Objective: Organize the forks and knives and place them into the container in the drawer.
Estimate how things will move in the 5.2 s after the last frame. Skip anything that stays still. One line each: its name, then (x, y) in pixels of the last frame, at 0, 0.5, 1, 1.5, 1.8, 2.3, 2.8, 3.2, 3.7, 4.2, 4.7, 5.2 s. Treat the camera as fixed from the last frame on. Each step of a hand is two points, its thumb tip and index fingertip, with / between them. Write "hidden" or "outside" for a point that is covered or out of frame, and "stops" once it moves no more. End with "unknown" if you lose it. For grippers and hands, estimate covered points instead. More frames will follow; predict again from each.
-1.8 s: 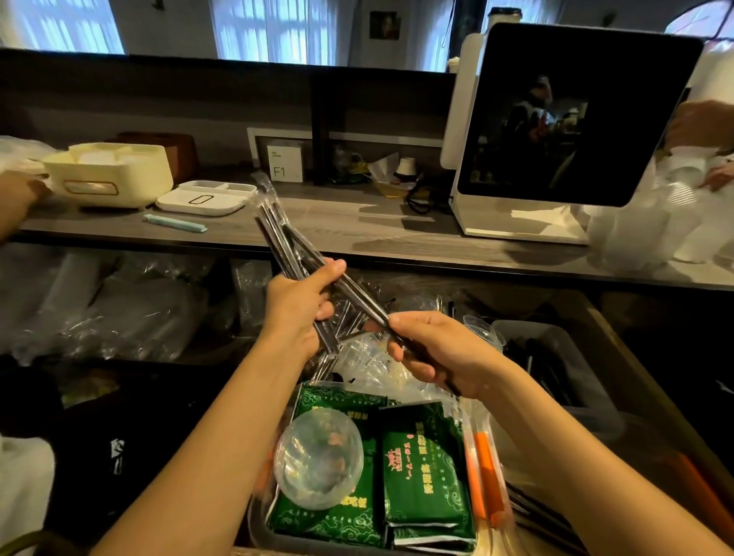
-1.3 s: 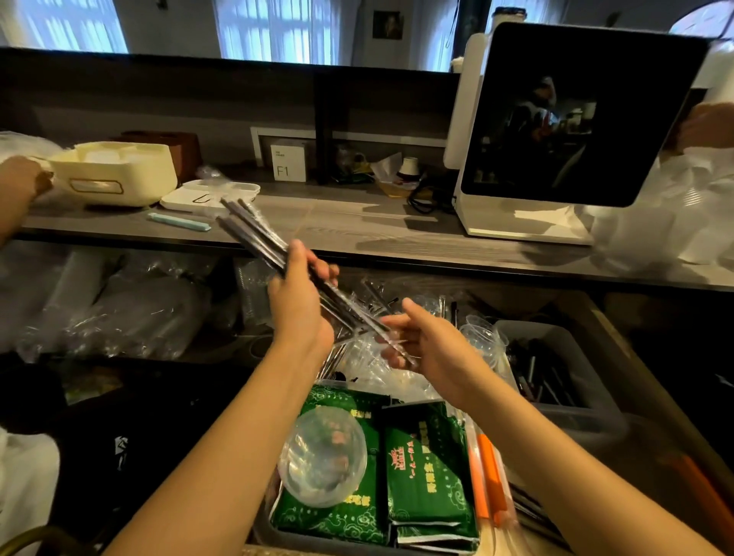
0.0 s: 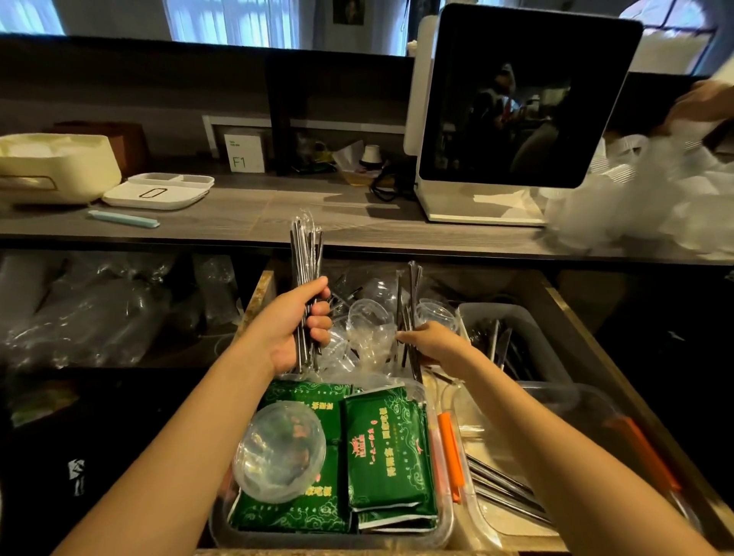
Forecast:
bundle of wrapped black straws: (306, 292) (311, 296) (300, 281) (264, 274) (255, 274) (299, 270) (347, 307) (306, 316) (178, 325) (176, 351) (209, 346) (228, 339)
small bunch of wrapped black straws: (409, 319) (437, 291) (369, 324) (324, 319) hidden hidden hidden hidden hidden hidden hidden hidden
left hand: (330, 280)/(330, 294) (340, 283)/(334, 298) (343, 259)/(343, 280) (275, 244)/(283, 261) (239, 238)/(258, 252) (327, 247)/(331, 269) (379, 308)/(361, 321) (349, 295)/(336, 308) (207, 274)/(197, 296) (210, 316)/(199, 329) (244, 317)/(231, 331) (261, 314)/(254, 321)
right hand: (396, 334)/(402, 348) (422, 279)/(420, 298) (339, 300)/(340, 328) (333, 320)/(314, 349) (392, 278)/(357, 287) (368, 277)/(338, 276) (369, 179)/(379, 159) (323, 201)/(297, 225) (291, 315)/(301, 332) (286, 326)/(312, 358) (325, 327)/(351, 332) (347, 322)/(362, 334)

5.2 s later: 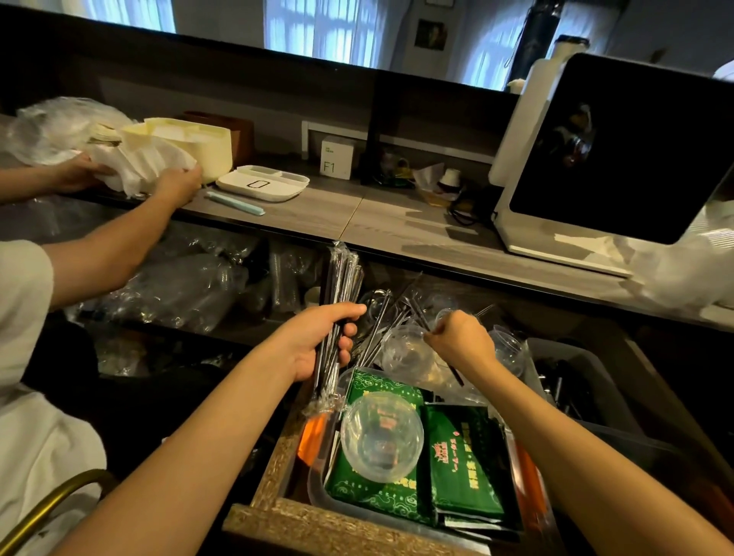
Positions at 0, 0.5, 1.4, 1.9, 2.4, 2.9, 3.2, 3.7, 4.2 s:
bundle of wrapped black straws: (336, 328) (348, 325) (306, 274) (251, 300) (243, 332) (244, 337) (236, 341) (225, 345) (274, 310)
left hand: (367, 311)/(362, 317) (377, 312)/(371, 322) (314, 234)/(318, 243) (280, 267)/(275, 285) (273, 300)/(267, 317) (275, 306)/(271, 323) (266, 308)/(264, 325) (259, 312)/(256, 331) (300, 279)/(279, 294)
right hand: (428, 334)/(443, 348) (440, 349)/(446, 326) (390, 276)/(360, 277) (333, 374)/(324, 372) (321, 419)/(318, 405) (313, 415)/(311, 409) (318, 410)/(314, 402) (310, 410)/(313, 408) (360, 258)/(355, 269)

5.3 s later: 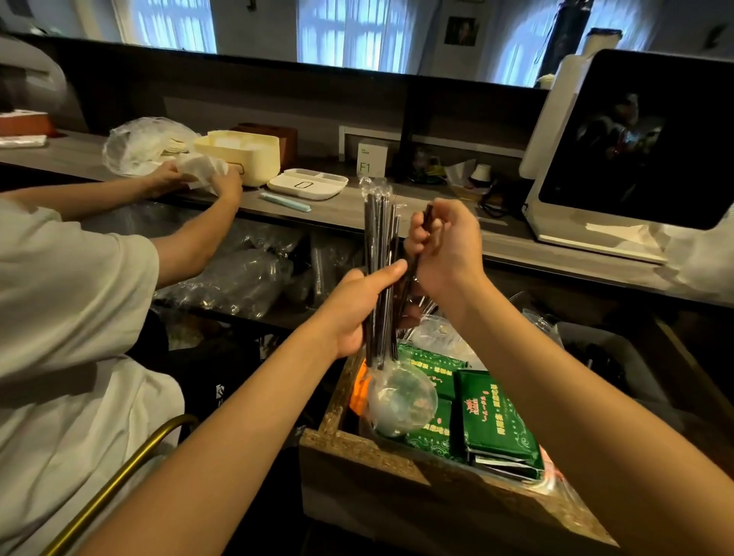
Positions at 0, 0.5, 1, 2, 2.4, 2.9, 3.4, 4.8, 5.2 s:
bundle of wrapped black straws: (381, 275) (407, 280) (406, 297) (375, 280) (377, 278) (400, 264) (458, 268) (473, 278) (455, 285)
loose handful of wrapped black straws: hidden hidden hidden (420, 313) (430, 298) (454, 253) (507, 265) (548, 302) (539, 326)
left hand: (407, 267)/(401, 282) (432, 283)/(429, 288) (446, 293)/(436, 294) (393, 257)/(392, 266) (396, 255)/(395, 265) (422, 243)/(423, 253) (483, 252)/(486, 261) (501, 263)/(504, 268) (480, 275)/(481, 278)
right hand: (427, 207)/(423, 215) (411, 226)/(399, 239) (431, 223)/(422, 240) (430, 311)/(421, 288) (435, 289)/(439, 282) (480, 250)/(475, 246) (554, 269)/(562, 279) (575, 320)/(582, 346) (559, 337)/(548, 350)

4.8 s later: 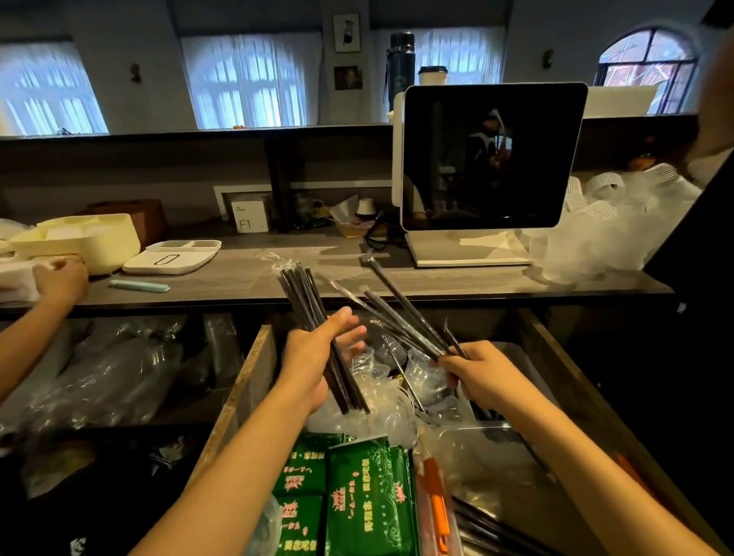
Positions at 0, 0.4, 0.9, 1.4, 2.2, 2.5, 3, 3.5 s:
bundle of wrapped black straws: (322, 338) (311, 347) (309, 343) (348, 352) (304, 345) (312, 348) (335, 344) (346, 347)
loose handful of wrapped black straws: (422, 335) (417, 363) (421, 361) (413, 365) (401, 367) (419, 386) hidden hidden
left hand: (349, 315)/(353, 319) (335, 330)/(340, 332) (322, 309)/(319, 313) (367, 307)/(370, 329) (312, 310)/(319, 313) (326, 313)/(330, 309) (337, 308)/(339, 309) (370, 321)/(368, 319)
right hand: (436, 357)/(446, 384) (423, 380)/(416, 398) (414, 360)/(392, 371) (401, 365)/(402, 392) (397, 372)/(384, 380) (391, 381)/(407, 409) (441, 326)/(412, 327) (426, 332)/(405, 333)

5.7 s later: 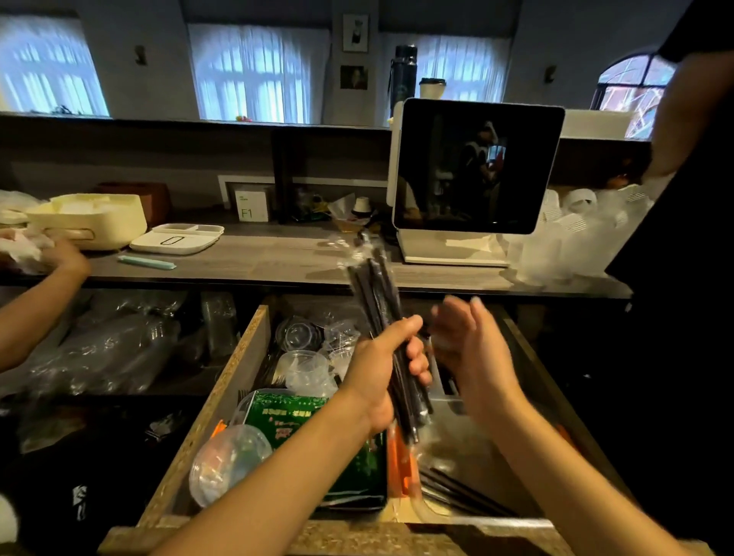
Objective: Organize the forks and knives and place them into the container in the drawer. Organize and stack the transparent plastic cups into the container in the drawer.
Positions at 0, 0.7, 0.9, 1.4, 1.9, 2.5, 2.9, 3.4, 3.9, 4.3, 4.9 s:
bundle of wrapped black straws: (390, 338) (436, 351) (414, 334) (475, 399) (478, 443) (470, 482) stops
left hand: (425, 329)/(420, 354) (471, 323)/(472, 338) (437, 307)/(448, 309) (448, 360)/(443, 362) (447, 368)/(444, 388) (430, 321)/(458, 343) (301, 269)/(326, 285) (231, 292)/(248, 298) (220, 307)/(247, 311) (218, 307)/(247, 313) (253, 305)/(268, 313)
right hand: (464, 298)/(435, 298) (490, 268)/(474, 261) (455, 349)/(441, 365) (512, 450)/(505, 432) (522, 476)/(509, 455) (462, 370)/(464, 343) (345, 310)/(349, 293) (279, 302)/(278, 326) (257, 333)/(253, 350) (257, 345)/(248, 354) (272, 323)/(267, 320)

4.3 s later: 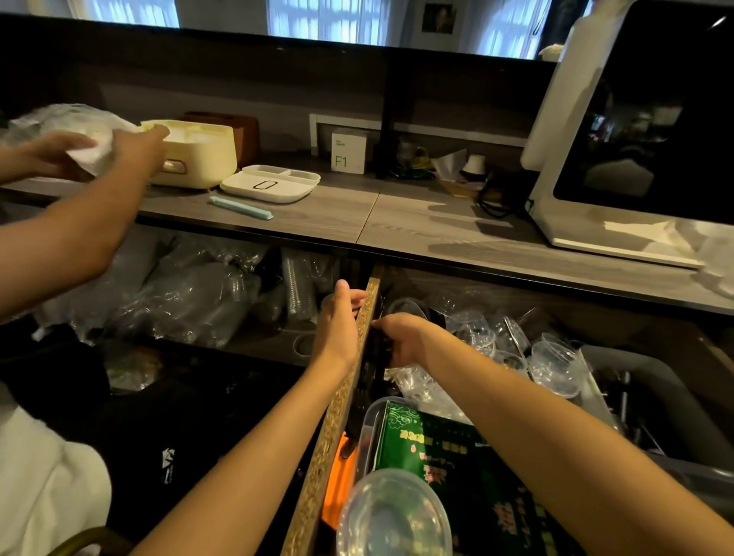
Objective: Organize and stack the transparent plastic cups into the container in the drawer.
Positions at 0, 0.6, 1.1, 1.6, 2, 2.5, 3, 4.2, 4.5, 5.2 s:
bunch of metal forks and knives: hidden (396, 336) (483, 305) (492, 302) (469, 314) (382, 288) (379, 285) (727, 381) (686, 422) hidden
left hand: (339, 280)/(372, 291) (385, 284)/(402, 297) (438, 294)/(453, 341) (426, 277)/(440, 316) (412, 262)/(440, 290) (341, 233)/(362, 246) (391, 239)/(418, 252) (699, 336)/(680, 371) (689, 351)/(660, 383) (565, 316)/(558, 334)
right hand: (369, 330)/(361, 340) (400, 309)/(397, 305) (488, 278)/(489, 275) (508, 265)/(490, 270) (440, 286)/(441, 302) (442, 292)/(407, 320) (468, 277)/(410, 285) (733, 389)/(731, 412) (711, 395)/(686, 406) (613, 373)/(621, 410)

